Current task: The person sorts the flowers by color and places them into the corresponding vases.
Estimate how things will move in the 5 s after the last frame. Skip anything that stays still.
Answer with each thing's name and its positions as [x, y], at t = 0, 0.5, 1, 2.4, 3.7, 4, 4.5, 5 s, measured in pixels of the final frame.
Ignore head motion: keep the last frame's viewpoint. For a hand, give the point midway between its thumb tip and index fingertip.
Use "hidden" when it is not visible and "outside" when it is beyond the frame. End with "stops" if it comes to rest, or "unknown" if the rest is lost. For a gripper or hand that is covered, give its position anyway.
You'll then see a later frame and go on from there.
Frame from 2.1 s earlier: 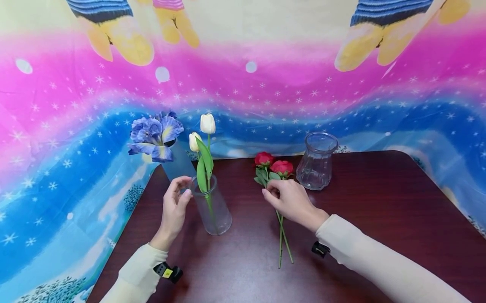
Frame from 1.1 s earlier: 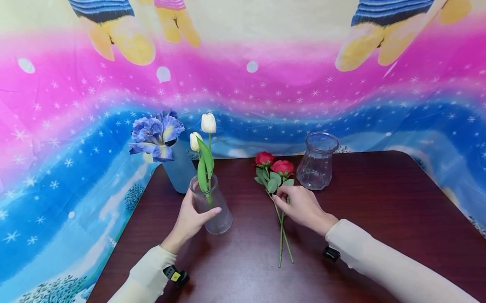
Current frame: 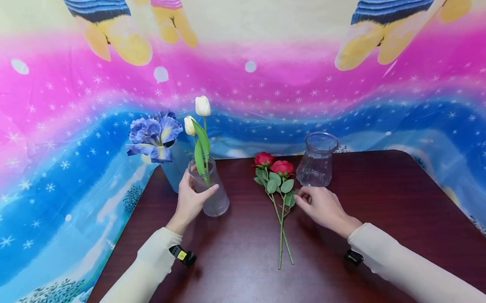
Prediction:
slim clear vase with white tulips: [210, 188] [210, 175] [207, 168] stops
left hand: [211, 173] [211, 161] [209, 154] [204, 149] [222, 180] [237, 186] [256, 194] [272, 206]
right hand: [300, 201] [305, 201] [305, 201] [306, 201] [331, 189] [334, 182] [337, 169] [333, 158]

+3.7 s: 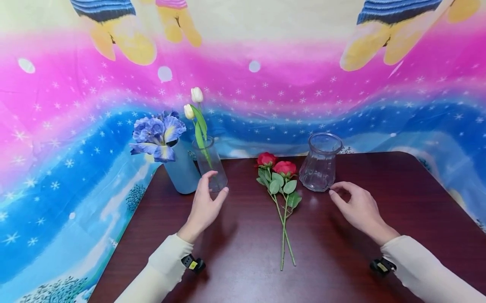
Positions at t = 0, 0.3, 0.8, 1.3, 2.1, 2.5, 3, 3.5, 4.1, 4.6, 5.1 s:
wide flared glass vase: [320, 163] [320, 163] [320, 163] [320, 163] [320, 163] [320, 163] [325, 164] [338, 173] [352, 189] [351, 197] [346, 200]
left hand: [224, 180] [240, 186] [258, 195] [275, 207] [282, 215] stops
right hand: [334, 190] [338, 184] [341, 170] [337, 159] [325, 153] [324, 152] [328, 155] [341, 165] [355, 183] [354, 192] [349, 193]

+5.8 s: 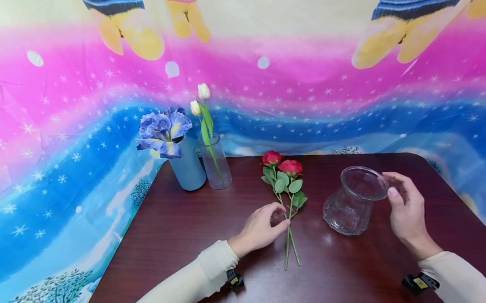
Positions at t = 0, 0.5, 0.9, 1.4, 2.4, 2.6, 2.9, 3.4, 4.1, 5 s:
red rose with leafy stem: [291, 201] [291, 201] [291, 201] [291, 201] [294, 200] [295, 198] [298, 194] [313, 168] [332, 128] [349, 116]
left hand: [290, 218] [288, 215] [285, 206] [293, 211] [296, 212] [297, 212] [301, 207] [317, 186] [339, 154] [358, 139]
right hand: [390, 180] [373, 174] [377, 177] [381, 179] stops

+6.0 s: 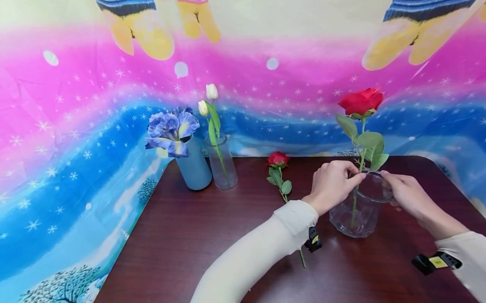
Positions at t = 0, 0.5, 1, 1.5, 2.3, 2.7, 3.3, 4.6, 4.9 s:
red rose with leafy stem: [362, 160] [362, 172] stops
left hand: [367, 175] [364, 175] [352, 175] [335, 183] [300, 195] [292, 207] stops

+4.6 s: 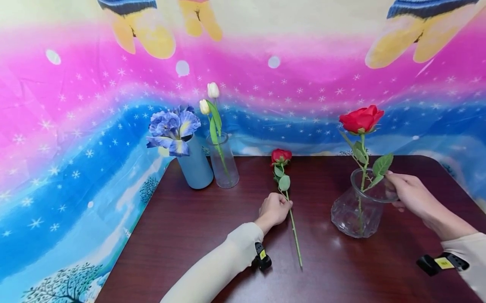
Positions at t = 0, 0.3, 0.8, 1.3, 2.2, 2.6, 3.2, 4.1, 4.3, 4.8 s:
red rose with leafy stem: [288, 199] [289, 200] [288, 195] [288, 180] [300, 151] [308, 132] [328, 107] [354, 134] [360, 147] [363, 165]
left hand: [293, 207] [294, 208] [294, 207] [296, 197] [311, 172] [320, 157] [347, 136] [365, 154] [370, 164] [371, 181]

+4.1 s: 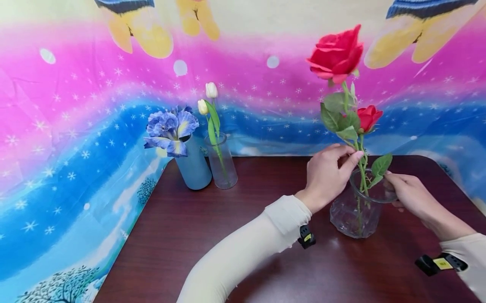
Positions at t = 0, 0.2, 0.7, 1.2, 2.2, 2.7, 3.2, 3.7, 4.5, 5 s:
red rose with leafy stem: [354, 135] [359, 147] [362, 165] [360, 168] [353, 167] [353, 167] [353, 167] [355, 168] [354, 164] [349, 159]
left hand: [365, 155] [369, 164] [370, 181] [367, 185] [350, 191] [334, 197] [320, 205] [304, 206] [287, 197] [279, 193]

